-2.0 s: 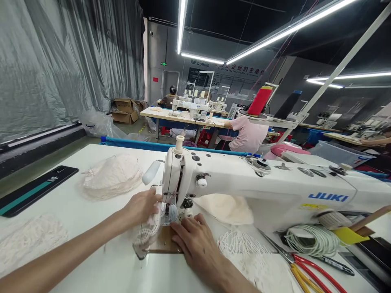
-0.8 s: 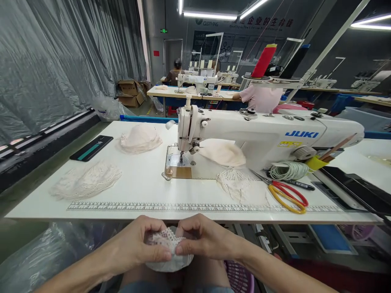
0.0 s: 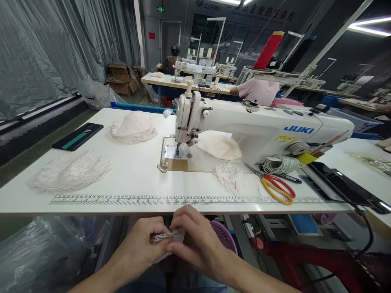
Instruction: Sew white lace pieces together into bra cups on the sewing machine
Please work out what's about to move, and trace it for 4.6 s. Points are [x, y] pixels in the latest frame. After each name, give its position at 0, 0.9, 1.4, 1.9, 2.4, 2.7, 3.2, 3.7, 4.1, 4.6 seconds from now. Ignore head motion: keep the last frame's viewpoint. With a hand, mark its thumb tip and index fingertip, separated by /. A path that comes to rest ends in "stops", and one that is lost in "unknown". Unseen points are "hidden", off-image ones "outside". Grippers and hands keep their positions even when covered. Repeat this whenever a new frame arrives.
white lace bra cup piece: [167, 243] [171, 254] [170, 255] [172, 257] [170, 266] [174, 263] [173, 266] [181, 265] [175, 263] [171, 259]
left hand: [175, 237]/[169, 250] [179, 252]/[168, 265] [181, 253]/[175, 270] [179, 251]/[172, 269] [178, 254]/[175, 272] [177, 260]/[174, 269] [176, 256]/[174, 270] [176, 258]/[172, 272] [179, 258]/[176, 272] [177, 257]/[175, 267]
right hand: [170, 246]/[172, 234] [225, 250]/[224, 260] [185, 255]/[184, 248] [204, 242]/[202, 248] [176, 273]/[180, 267] [176, 271]/[185, 273] [173, 269]/[185, 268] [190, 280]/[191, 275] [178, 267]/[184, 271] [179, 260]/[185, 265]

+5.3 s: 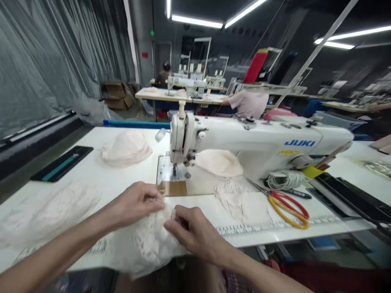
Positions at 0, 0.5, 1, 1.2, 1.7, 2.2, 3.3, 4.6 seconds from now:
white lace bra cup piece: [147, 240] [164, 197] [174, 196] [171, 189] [169, 179] [170, 171] hidden outside
left hand: [165, 207]/[162, 216] [177, 179]/[175, 184] [173, 180]/[177, 184] [169, 180]/[176, 179] [169, 176]/[174, 177] [174, 176]/[175, 182] unknown
right hand: [167, 224]/[184, 231] [185, 187]/[179, 188] [185, 189]/[178, 190] [184, 188]/[177, 187] [180, 191]/[176, 182] [182, 191]/[176, 183] [186, 184]/[181, 178] outside

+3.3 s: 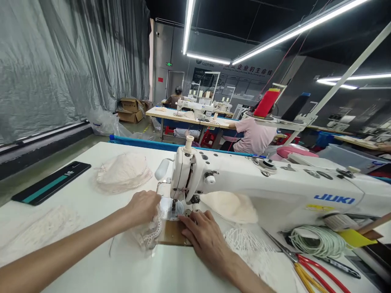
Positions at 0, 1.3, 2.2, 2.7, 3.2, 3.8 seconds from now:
white lace bra cup piece: hidden hidden hidden [193, 254] outside hidden

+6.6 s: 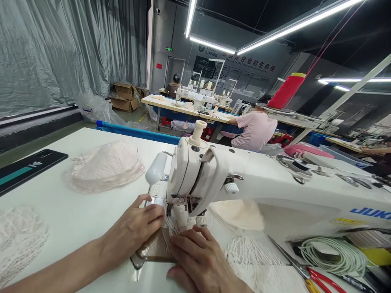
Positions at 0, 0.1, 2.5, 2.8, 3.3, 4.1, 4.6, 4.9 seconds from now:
left hand: [159, 219]/[169, 224] [159, 217]/[169, 221] outside unknown

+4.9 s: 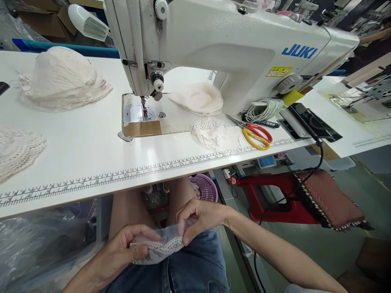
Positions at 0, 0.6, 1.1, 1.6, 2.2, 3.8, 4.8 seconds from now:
white lace bra cup piece: [159, 246] [156, 235] [145, 147] [140, 149] [138, 145] [142, 146] [142, 149]
left hand: [150, 246]/[156, 236] [133, 246]/[136, 242] [119, 167]/[135, 167] [123, 182]/[142, 175] [134, 172]/[145, 165] [131, 171]/[140, 164] [122, 178]/[129, 177]
right hand: [186, 249]/[178, 241] [184, 241]/[179, 234] [161, 163]/[163, 167] [146, 164]/[151, 159] [147, 155]/[145, 161] [203, 180]/[212, 191] [153, 168]/[145, 168]

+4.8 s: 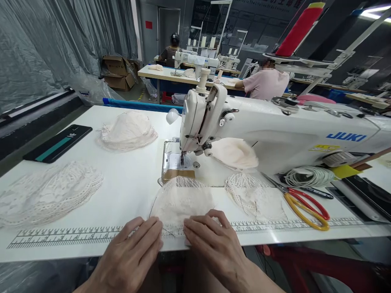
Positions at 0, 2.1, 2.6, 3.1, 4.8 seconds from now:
white lace bra cup piece: [181, 206] [181, 164] [180, 159] [182, 157] [153, 173]
left hand: [160, 241]/[165, 239] [183, 191]/[186, 174] [185, 177]/[186, 165] [181, 169]/[183, 171] [146, 184]/[153, 194]
right hand: [192, 235]/[183, 232] [195, 163]/[188, 157] [193, 157]/[193, 161] [186, 182]/[187, 171] [168, 202]/[158, 177]

